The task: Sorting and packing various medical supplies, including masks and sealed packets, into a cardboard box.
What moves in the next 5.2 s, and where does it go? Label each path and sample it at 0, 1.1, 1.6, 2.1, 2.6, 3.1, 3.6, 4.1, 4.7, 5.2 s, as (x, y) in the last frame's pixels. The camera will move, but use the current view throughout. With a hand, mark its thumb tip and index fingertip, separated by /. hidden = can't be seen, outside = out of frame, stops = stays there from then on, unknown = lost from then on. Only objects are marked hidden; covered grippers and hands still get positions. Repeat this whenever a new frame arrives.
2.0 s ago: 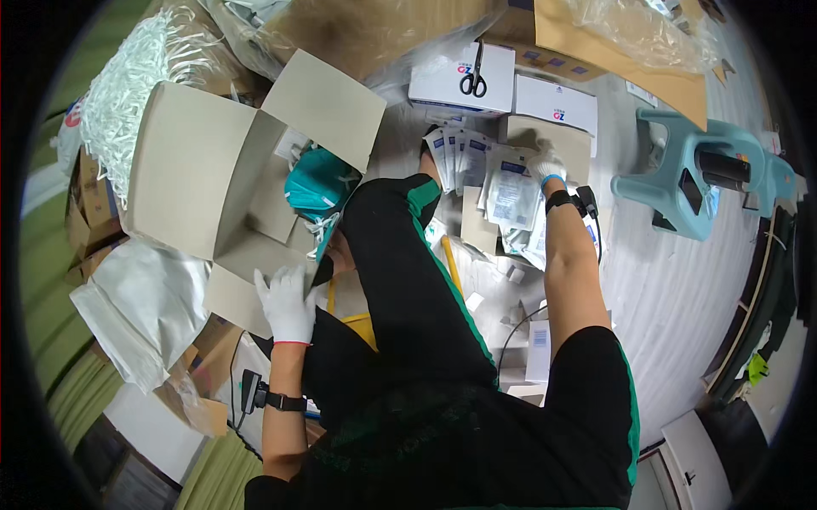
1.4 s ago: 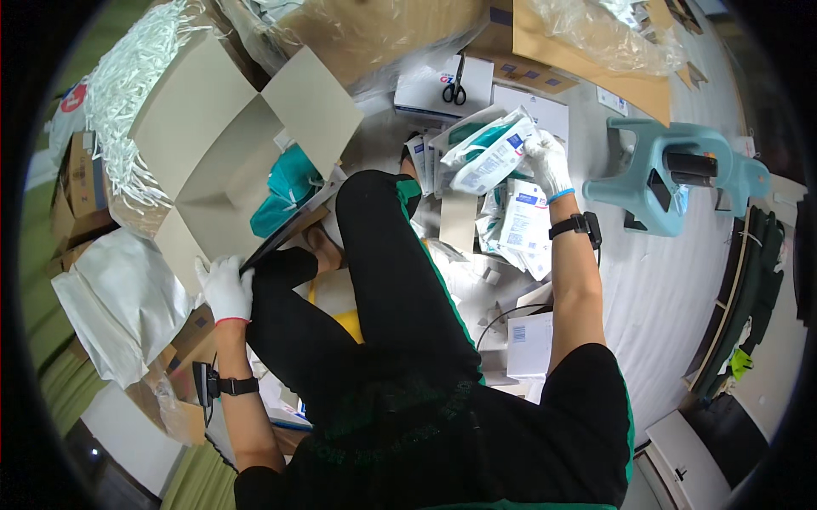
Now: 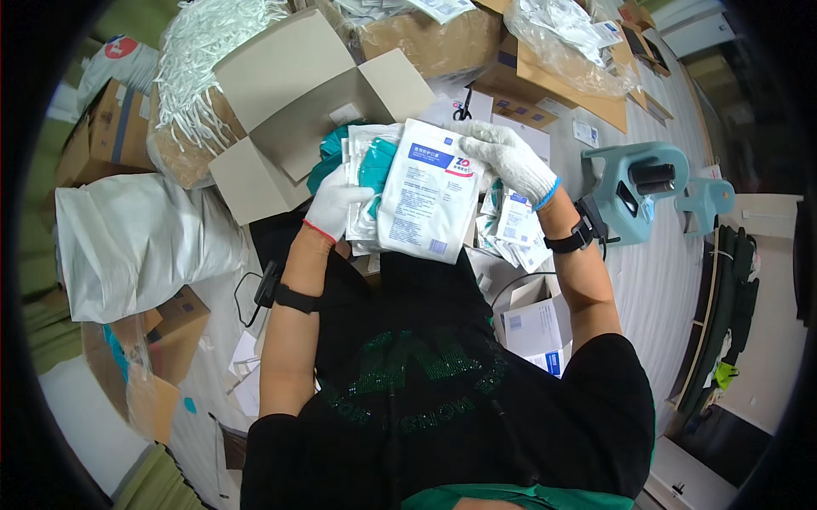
bunch of sealed mask packets: (411, 191) (403, 224) (429, 231) (393, 235) (384, 214) (373, 201) (418, 202) (432, 239) (455, 242) (451, 238)
left hand: (371, 192)/(382, 158) (405, 195)/(403, 176) (431, 176)/(420, 183) (382, 183)/(372, 189) (368, 139)/(364, 158) (373, 104)/(370, 129) (425, 136)/(424, 123) (439, 201)/(439, 179) (453, 189)/(442, 199) (427, 207)/(417, 219)
right hand: (464, 145)/(450, 139) (412, 183)/(408, 163) (426, 148)/(423, 158) (389, 158)/(383, 159) (396, 146)/(387, 154) (391, 150)/(383, 164) (470, 118)/(465, 130) (451, 138)/(447, 155) (447, 133)/(444, 148) (466, 128)/(469, 132)

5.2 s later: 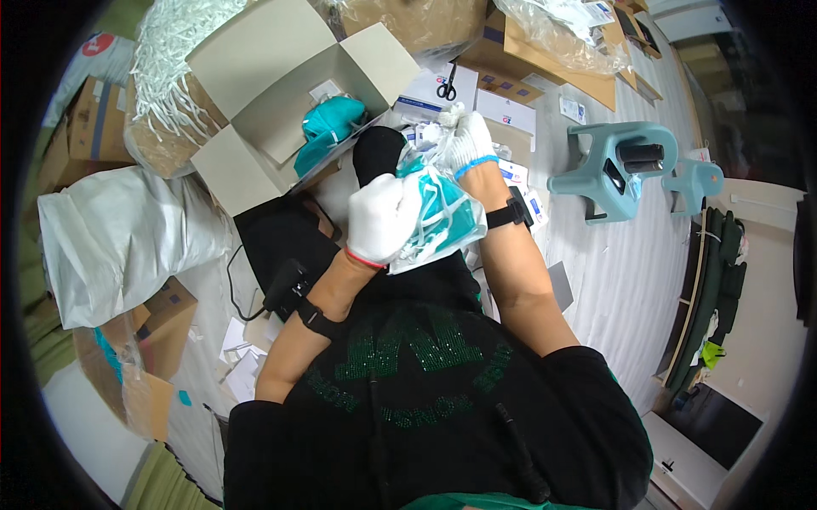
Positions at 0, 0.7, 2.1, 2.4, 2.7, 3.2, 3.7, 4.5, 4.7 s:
bunch of sealed mask packets: (437, 214) (312, 129) (300, 121) (311, 128) (301, 90) (316, 83) (324, 68) outside outside
left hand: (412, 184)/(401, 197) (297, 97)/(303, 87) (288, 107)/(312, 99) (315, 120)/(322, 135) (268, 110)/(298, 125) (270, 119)/(289, 124) (240, 92)/(268, 59) outside outside
right hand: (451, 103)/(454, 107) (377, 107)/(394, 57) (326, 86)/(303, 81) (330, 93)/(310, 93) (344, 59)/(334, 54) (362, 53)/(358, 48) (390, 35)/(392, 40) (726, 218)/(758, 235) (704, 72)/(718, 68)

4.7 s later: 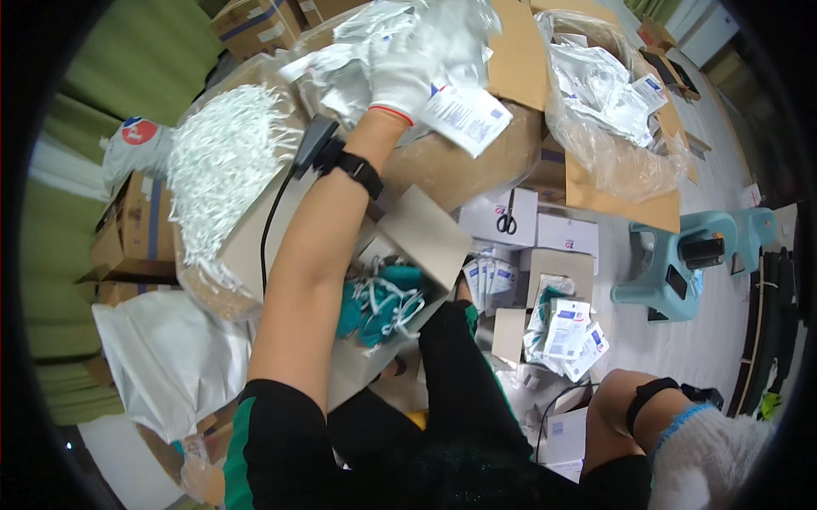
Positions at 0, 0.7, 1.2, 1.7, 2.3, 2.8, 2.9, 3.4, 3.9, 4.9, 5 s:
open cardboard box: (364, 274) (364, 274) (364, 274) (336, 279) (316, 274) (311, 291) (313, 290) (332, 267) (323, 266) stops
bunch of sealed mask packets: (428, 45) (380, 103) hidden hidden hidden hidden hidden hidden hidden hidden hidden
bunch of sealed mask packets: (489, 279) (489, 279) (489, 279) (489, 279) (489, 279) (496, 262) (503, 259) (523, 283) (490, 397) (481, 427) (483, 425)
left hand: (427, 63)/(439, 32) (400, 158)/(396, 153) (363, 176)/(354, 133) (362, 362)/(359, 356) (330, 357)/(316, 335) (327, 352)/(318, 333) (329, 350)/(324, 335) (353, 359)/(346, 345) (490, 359)/(469, 325) (481, 378)/(466, 374) (482, 377)/(469, 375)

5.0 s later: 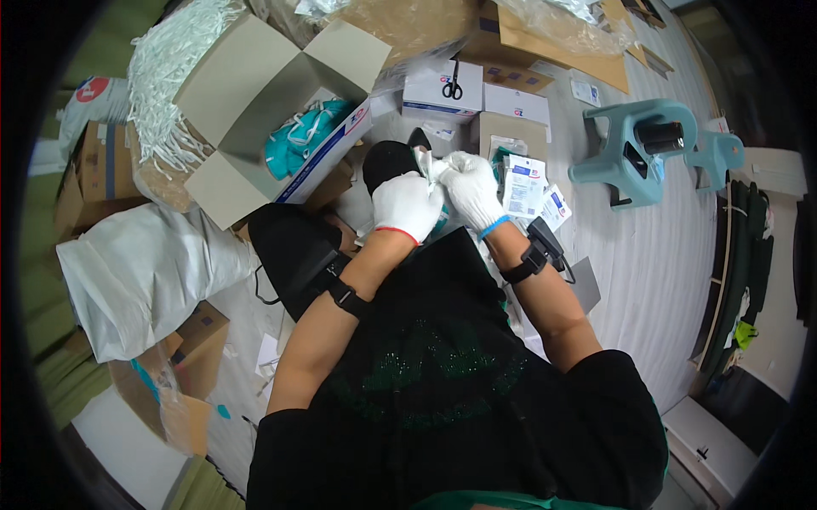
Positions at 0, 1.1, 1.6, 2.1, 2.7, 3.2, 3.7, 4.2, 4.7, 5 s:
bunch of sealed mask packets: (435, 191) (430, 234) (461, 251) (353, 172) (297, 114) (283, 122) (298, 105) (306, 104) (309, 81) (315, 86)
left hand: (437, 194)/(423, 197) (436, 210)/(416, 207) (467, 259)/(457, 254) (301, 142)/(315, 155) (254, 134)/(283, 126) (279, 152)/(312, 148) (268, 148)/(300, 146) (271, 143)/(294, 143) (282, 119)/(274, 118) (302, 114)/(286, 102)
right hand: (434, 167)/(440, 177) (444, 187)/(449, 183) (467, 198)/(469, 203) (472, 149)/(448, 147) (340, 93)/(339, 98) (299, 81)/(308, 77) (324, 65)/(329, 61) (330, 52)/(334, 51) (360, 42)/(369, 43) (362, 47)/(371, 45)

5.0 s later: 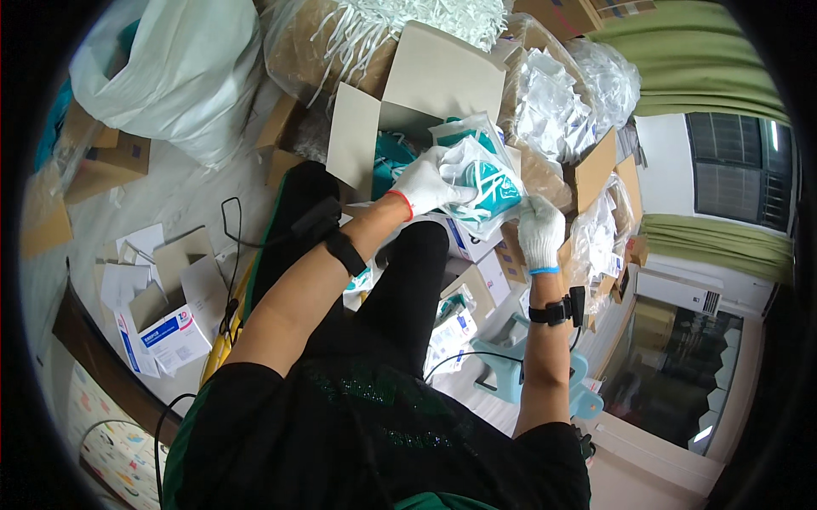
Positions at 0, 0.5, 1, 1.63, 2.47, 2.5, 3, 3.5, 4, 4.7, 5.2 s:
bunch of sealed mask packets: (483, 178) (514, 145) (461, 180) (469, 184) (518, 163) (516, 163) (471, 180) (466, 183) (528, 200) (555, 209) (528, 208)
teal mask with white straps: hidden hidden (456, 177) (463, 180) (450, 169) (453, 170) (473, 178) (468, 183) (445, 165) (406, 163) (406, 163)
teal mask with white straps: hidden (507, 134) hidden hidden (512, 157) (510, 156) hidden hidden hidden (509, 213) (495, 212)
left hand: (474, 195)/(461, 160) (419, 167)/(417, 156) (438, 174)/(447, 149) (439, 170)/(436, 159) (427, 166)/(433, 154) (428, 167)/(434, 155) (442, 169)/(425, 158) (445, 179)/(437, 166) (420, 155)/(417, 149) (510, 185)/(514, 179) (489, 210)/(477, 193)
right hand: (526, 201)/(526, 204) (554, 202)/(553, 198) (515, 202)/(513, 202) (512, 197)/(517, 197) (543, 174)/(546, 178) (541, 172)/(543, 176) (506, 181)/(511, 187) (500, 188)/(502, 191) (566, 219)/(562, 223) (569, 230)/(568, 237) (554, 227)/(554, 237)

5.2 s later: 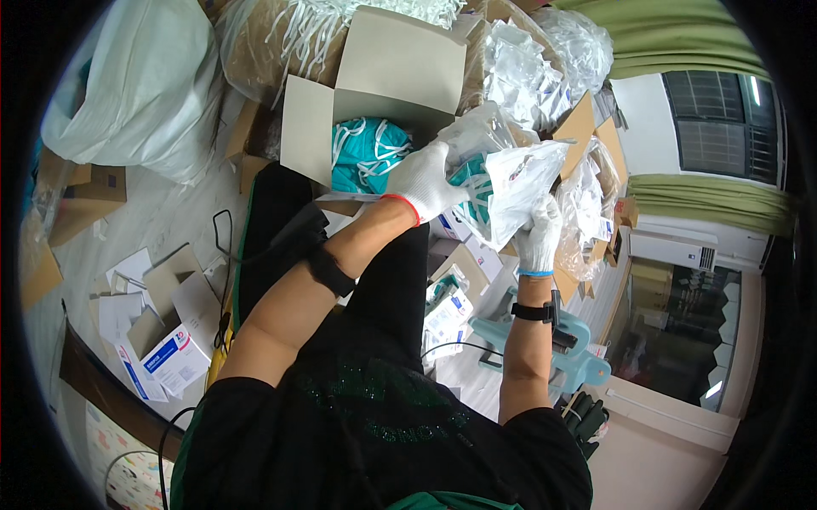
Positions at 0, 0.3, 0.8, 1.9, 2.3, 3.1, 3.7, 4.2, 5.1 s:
bunch of sealed mask packets: (506, 181) (525, 192) (567, 203) (538, 160) hidden hidden hidden hidden hidden
bunch of sealed mask packets: (448, 316) (448, 316) (448, 316) (448, 316) (448, 316) (441, 314) (457, 307) (482, 298) (450, 310)
teal mask with white straps: (474, 189) (478, 184) (409, 152) (375, 151) stops
left hand: (464, 188)/(449, 171) (464, 182)/(454, 169) (413, 126)/(404, 108) (442, 180)/(450, 175) (401, 209)/(408, 208) (385, 263)/(392, 260) (430, 279)/(434, 270) (477, 289)/(474, 276) (446, 331)/(451, 326)
right hand: (535, 197)/(536, 207) (547, 206)/(546, 215) (580, 238)/(581, 223) (549, 195)/(548, 189) (581, 155)/(570, 149) (435, 309)/(450, 315) (455, 309)/(458, 304) (491, 301)/(505, 283) (450, 266)/(449, 268)

